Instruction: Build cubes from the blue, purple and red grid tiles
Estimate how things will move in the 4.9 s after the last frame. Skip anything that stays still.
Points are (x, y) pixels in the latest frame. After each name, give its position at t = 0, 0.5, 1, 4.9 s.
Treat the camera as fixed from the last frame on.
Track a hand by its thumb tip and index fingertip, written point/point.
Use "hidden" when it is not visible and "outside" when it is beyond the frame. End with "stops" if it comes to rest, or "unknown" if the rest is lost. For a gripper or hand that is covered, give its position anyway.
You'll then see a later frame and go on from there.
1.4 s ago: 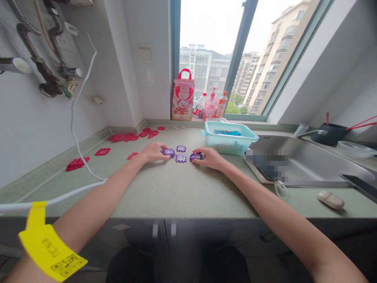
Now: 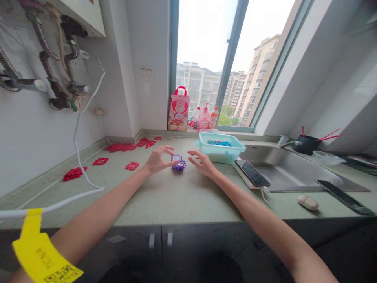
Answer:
left hand: (178, 161)/(174, 150) (177, 174)/(174, 164) (178, 174)/(177, 169) (165, 168)/(166, 163)
right hand: (188, 159)/(186, 154) (184, 172)/(182, 156) (184, 175)/(178, 164) (187, 156)/(175, 153)

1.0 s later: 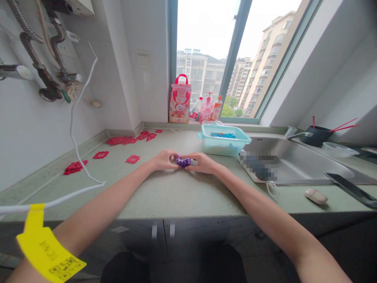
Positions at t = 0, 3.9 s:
left hand: (179, 167)/(178, 162) (166, 161)/(166, 157)
right hand: (186, 168)/(179, 158) (188, 149)/(175, 146)

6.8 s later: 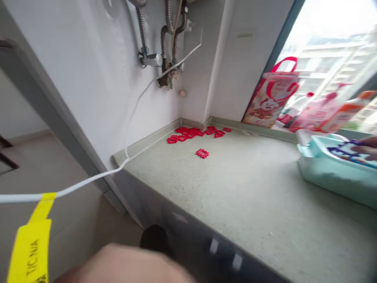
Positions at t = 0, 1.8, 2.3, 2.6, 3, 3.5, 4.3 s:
purple square grid tile: hidden hidden hidden hidden (271, 167) (261, 174) (268, 178)
stack of red grid tiles: (176, 138) (176, 138) (176, 138) (176, 138) (191, 131) (200, 139) (206, 151)
pile of red grid tiles: (190, 131) (190, 131) (190, 131) (190, 131) (199, 131) (208, 132) (242, 145)

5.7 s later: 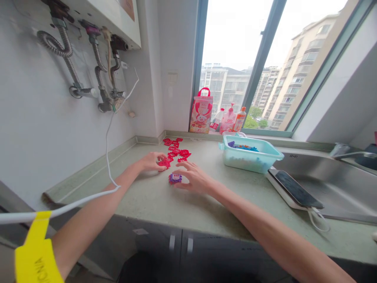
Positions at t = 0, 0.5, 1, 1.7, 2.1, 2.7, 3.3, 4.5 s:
purple square grid tile: (176, 178) (176, 178) (176, 178) (177, 178) (180, 178) (186, 156) (185, 161) hidden
red square grid tile: (173, 181) (173, 181) (173, 181) (175, 180) (178, 180) (184, 158) (184, 162) (207, 169)
stack of red grid tiles: (164, 163) (163, 163) (163, 162) (166, 158) (167, 158) (164, 150) (172, 152) (186, 165)
left hand: (166, 168)/(168, 161) (166, 167)/(167, 161) (162, 166)/(165, 160) (167, 163)/(167, 157) (171, 163)/(168, 156) (170, 153)/(168, 151) (176, 157)/(173, 150) (186, 172)/(188, 164)

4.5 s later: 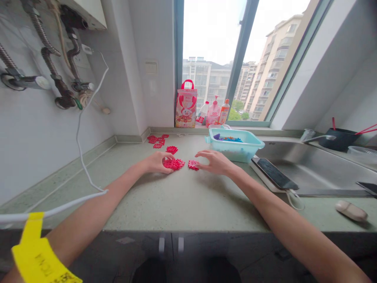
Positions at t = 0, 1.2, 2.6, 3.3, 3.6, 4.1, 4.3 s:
red square grid tile: (193, 165) (197, 163) (183, 167) hidden hidden hidden hidden
stack of red grid tiles: (173, 164) (178, 160) (180, 168) stops
red triangular grid tile: (171, 149) (171, 149) (171, 149) (171, 149) (178, 156) (171, 156) (170, 155)
red triangular grid tile: (174, 149) (174, 149) (174, 149) (174, 149) (184, 157) (194, 154) (190, 152)
left hand: (172, 171)/(175, 161) (184, 166)/(180, 158) (178, 176)/(182, 162) (170, 157)/(174, 150) (178, 160)/(182, 153) (172, 159)/(171, 157) (172, 159)/(170, 157)
right hand: (196, 164)/(195, 158) (197, 168)/(198, 164) (184, 170)/(180, 165) (190, 160)/(185, 152) (187, 160)/(182, 156) (192, 158)/(193, 155) (189, 158)/(189, 153)

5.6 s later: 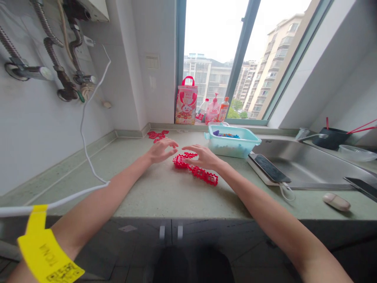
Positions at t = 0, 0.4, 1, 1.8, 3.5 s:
stack of red grid tiles: (182, 161) (180, 162) (178, 162) (244, 130) (238, 137)
bunch of red triangular tiles: (157, 136) (157, 136) (157, 136) (157, 136) (172, 146)
left hand: (178, 150)/(179, 148) (170, 144)/(171, 149) (171, 144)/(171, 150) (168, 148)/(164, 142) (174, 147)/(174, 142)
right hand: (185, 160)/(181, 150) (180, 167)/(173, 158) (178, 168)/(170, 159) (239, 134)/(244, 128) (191, 159)/(188, 156)

